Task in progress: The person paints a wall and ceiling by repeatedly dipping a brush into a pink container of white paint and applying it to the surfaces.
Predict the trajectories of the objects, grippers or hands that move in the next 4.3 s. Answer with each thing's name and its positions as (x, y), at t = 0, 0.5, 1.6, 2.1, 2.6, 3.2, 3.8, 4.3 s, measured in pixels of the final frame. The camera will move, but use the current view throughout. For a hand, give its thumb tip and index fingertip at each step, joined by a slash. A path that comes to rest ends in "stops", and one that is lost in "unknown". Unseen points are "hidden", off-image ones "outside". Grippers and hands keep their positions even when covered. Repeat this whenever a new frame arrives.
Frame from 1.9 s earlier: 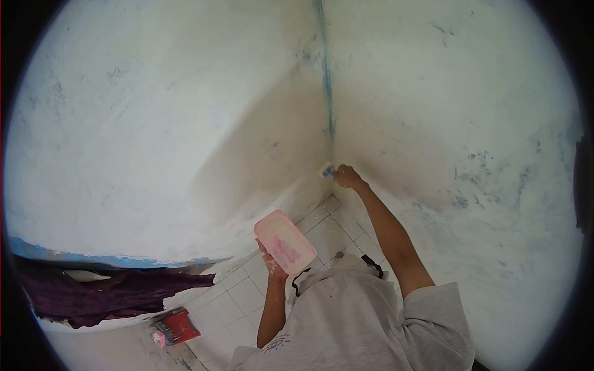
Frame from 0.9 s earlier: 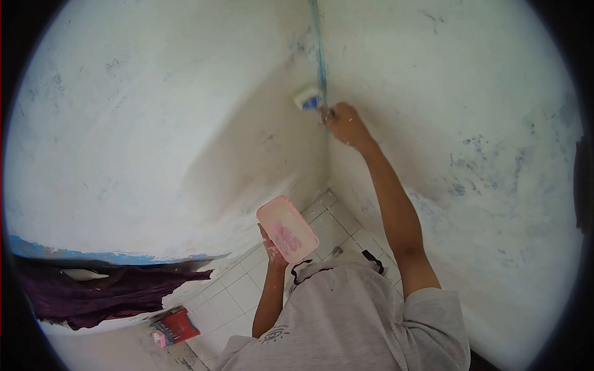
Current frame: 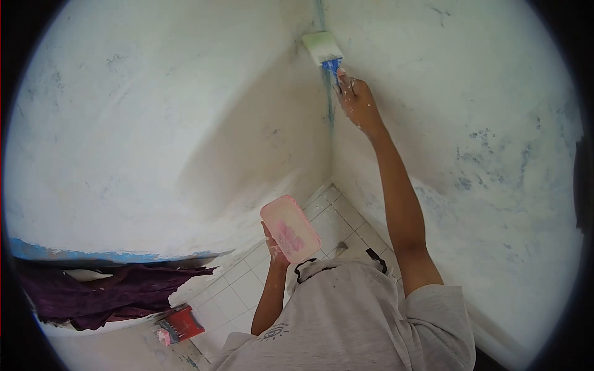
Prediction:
pink plastic paint container: (291, 229) (283, 228) (289, 221) (285, 227) (265, 230) (275, 209) (279, 213) (276, 215)
blue-handled paintbrush: (330, 62) (323, 134) (335, 194) (288, 241) (263, 251) (283, 217) (325, 92) (323, 132)
left hand: (263, 221)/(286, 213) (255, 222)/(276, 213) (254, 217)/(281, 203) (255, 211)/(284, 207) (241, 210)/(271, 211) (241, 197)/(273, 189) (248, 209)/(272, 197) (243, 212)/(268, 200)
right hand: (337, 74)/(337, 96) (326, 137)/(336, 142) (343, 204)/(345, 208) (296, 246)/(302, 242) (268, 257)/(276, 256) (292, 221)/(299, 215) (332, 103)/(343, 116) (331, 137)/(339, 141)

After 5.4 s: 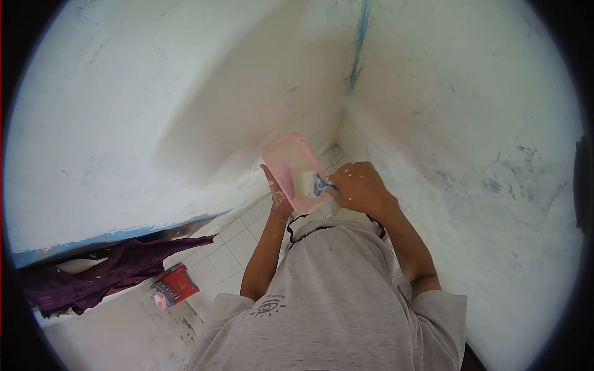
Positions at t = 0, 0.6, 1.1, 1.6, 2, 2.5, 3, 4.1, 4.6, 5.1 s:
pink plastic paint container: (296, 173) (300, 177) (285, 181) (283, 186) (281, 186) (286, 182) (293, 176) (293, 176) (293, 176) (298, 182)
blue-handled paintbrush: (319, 185) (326, 194) (356, 134) (369, 62) (353, 82) (348, 123) (353, 66) outside (354, 96) (348, 87)
left hand: (259, 166)/(288, 153) (262, 173)/(289, 156) (251, 183)/(274, 165) (249, 188)/(271, 170) (246, 188)/(269, 170) (250, 183)/(274, 166) (257, 176)/(283, 159) (257, 174)/(284, 157) (257, 175)/(283, 159) (262, 186)/(286, 166)
right hand: (334, 191)/(337, 183) (336, 196)/(344, 189) (359, 143)/(365, 144) (369, 79)/(374, 87) (362, 92)/(370, 99) (351, 123)/(359, 124) (358, 80)/(368, 81) (398, 9)/(413, 25) (363, 100)/(372, 99) (352, 100)/(360, 98)

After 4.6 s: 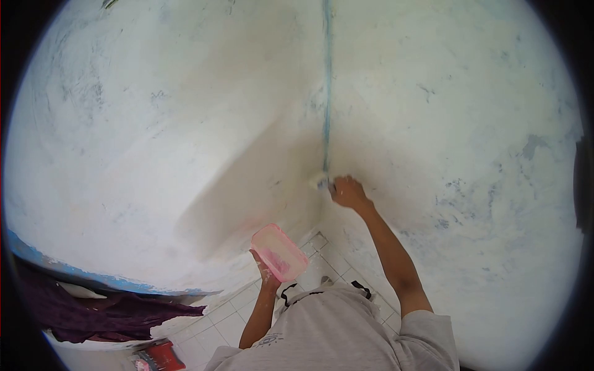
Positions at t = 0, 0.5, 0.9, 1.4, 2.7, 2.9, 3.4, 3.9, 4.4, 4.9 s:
pink plastic paint container: (279, 252) (284, 257) (274, 273) (280, 262) (275, 256) (270, 259) (263, 275) (280, 292) (298, 302) (295, 288)
blue-handled paintbrush: (324, 184) (320, 177) (330, 151) (326, 206) (311, 228) (301, 236) (280, 286) (289, 308) (306, 317) (298, 301)
left hand: (250, 251)/(270, 239) (254, 259)/(273, 245) (247, 276)/(263, 263) (252, 265)/(269, 251) (249, 248)/(271, 244) (244, 249)/(268, 246) (237, 261)/(266, 259) (260, 277)/(284, 277) (279, 288)/(303, 287) (280, 273)/(301, 277)
right hand: (331, 186)/(338, 185) (324, 188)/(330, 185) (333, 164)/(342, 170) (329, 211)/(329, 213) (314, 236)/(318, 236) (304, 245)/(308, 248) (290, 297)/(294, 293) (296, 320)/(295, 313) (319, 326)/(315, 319) (303, 314)/(305, 307)

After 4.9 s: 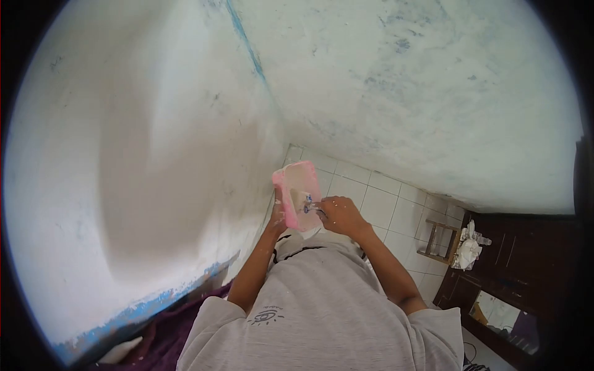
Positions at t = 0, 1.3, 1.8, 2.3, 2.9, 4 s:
pink plastic paint container: (297, 194) (285, 176) (280, 189) (289, 224) (282, 226) (279, 228)
blue-handled paintbrush: (307, 203) (296, 186) (319, 174) (319, 159) (328, 148) (322, 155)
left hand: (273, 186)/(296, 181) (256, 168)/(281, 161) (258, 189)/(272, 181) (270, 224)/(282, 220) (263, 224)/(278, 221) (262, 226)/(276, 222)
right hand: (321, 213)/(318, 206) (311, 190)/(305, 185) (320, 185)/(322, 186) (317, 162)/(317, 166) (322, 151)/(323, 155) (321, 158)/(318, 164)

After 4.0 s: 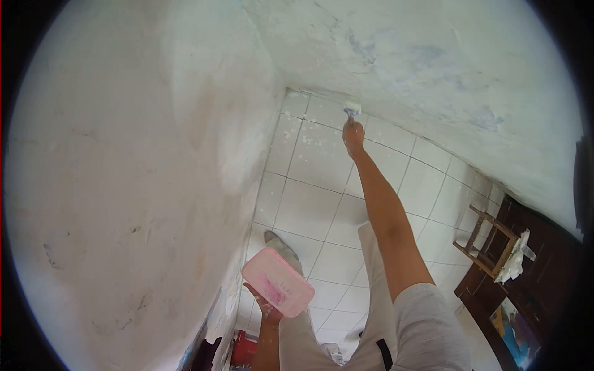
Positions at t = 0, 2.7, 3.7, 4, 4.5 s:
pink plastic paint container: (278, 282) (270, 298) (273, 290) (279, 285) (287, 283)
blue-handled paintbrush: (351, 112) (365, 32) (383, 83) (361, 120) (446, 97)
left hand: (244, 283)/(270, 265) (228, 299)/(262, 273) (237, 290)/(269, 267) (246, 282)/(275, 263) (247, 280)/(280, 257)
right hand: (349, 117)/(343, 129) (358, 51)/(334, 83) (371, 99)/(364, 107) (358, 120)/(351, 132) (427, 113)/(413, 123)

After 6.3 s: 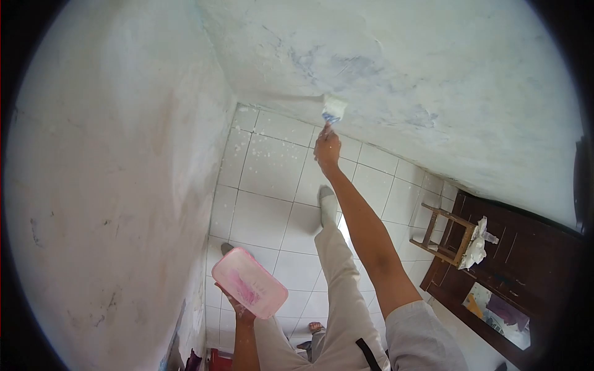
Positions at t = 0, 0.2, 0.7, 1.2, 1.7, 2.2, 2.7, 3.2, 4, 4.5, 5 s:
pink plastic paint container: (250, 283) (250, 285) (254, 284) (255, 283) (253, 281) (251, 285) (244, 283) (243, 288) (245, 280) (242, 286) (239, 292)
blue-handled paintbrush: (331, 116) (345, 115) (330, 114) (357, 107) (319, 112) (341, 86) (303, 117) (347, 78) (291, 88) (275, 98) (281, 82)
left hand: (216, 283)/(236, 265) (216, 287)/(233, 268) (224, 286)/(239, 269) (221, 283)/(242, 266) (224, 278)/(242, 266) (215, 284)/(239, 268) (212, 285)/(237, 264) (209, 284)/(231, 266) (210, 281)/(235, 260) (208, 288)/(232, 266) (202, 295)/(231, 269)
right hand: (326, 125)/(319, 138) (346, 122)/(335, 135) (322, 125)/(319, 135) (355, 119)/(344, 135) (312, 121)/(306, 132) (340, 99)/(325, 118) (300, 125)/(297, 135) (339, 97)/(314, 119) (288, 95)/(275, 113) (268, 110)/(266, 117) (274, 95)/(260, 114)

